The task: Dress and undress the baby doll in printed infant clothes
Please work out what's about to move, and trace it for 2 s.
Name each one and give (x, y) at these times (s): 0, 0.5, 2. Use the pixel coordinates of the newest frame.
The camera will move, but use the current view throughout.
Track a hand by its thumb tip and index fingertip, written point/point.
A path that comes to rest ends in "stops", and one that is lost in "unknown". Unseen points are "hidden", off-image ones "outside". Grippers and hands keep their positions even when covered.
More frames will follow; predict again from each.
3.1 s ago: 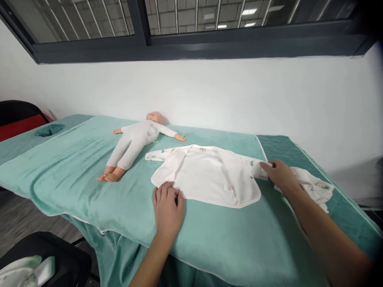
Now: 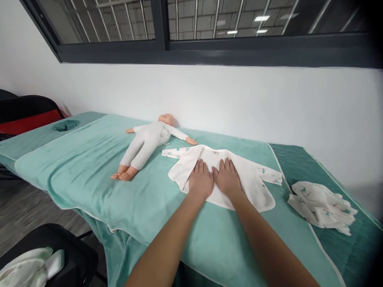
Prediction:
left hand: (212, 172)/(205, 163) (173, 164)/(168, 158) (185, 190)/(185, 191)
right hand: (215, 168)/(223, 160) (212, 178)/(218, 168) (199, 198)/(201, 183)

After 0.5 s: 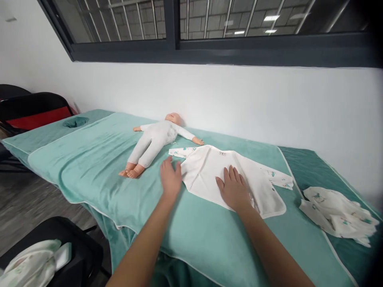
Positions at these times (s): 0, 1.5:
left hand: (180, 163)/(176, 156) (193, 190)/(193, 191)
right hand: (219, 178)/(226, 169) (207, 199)/(208, 183)

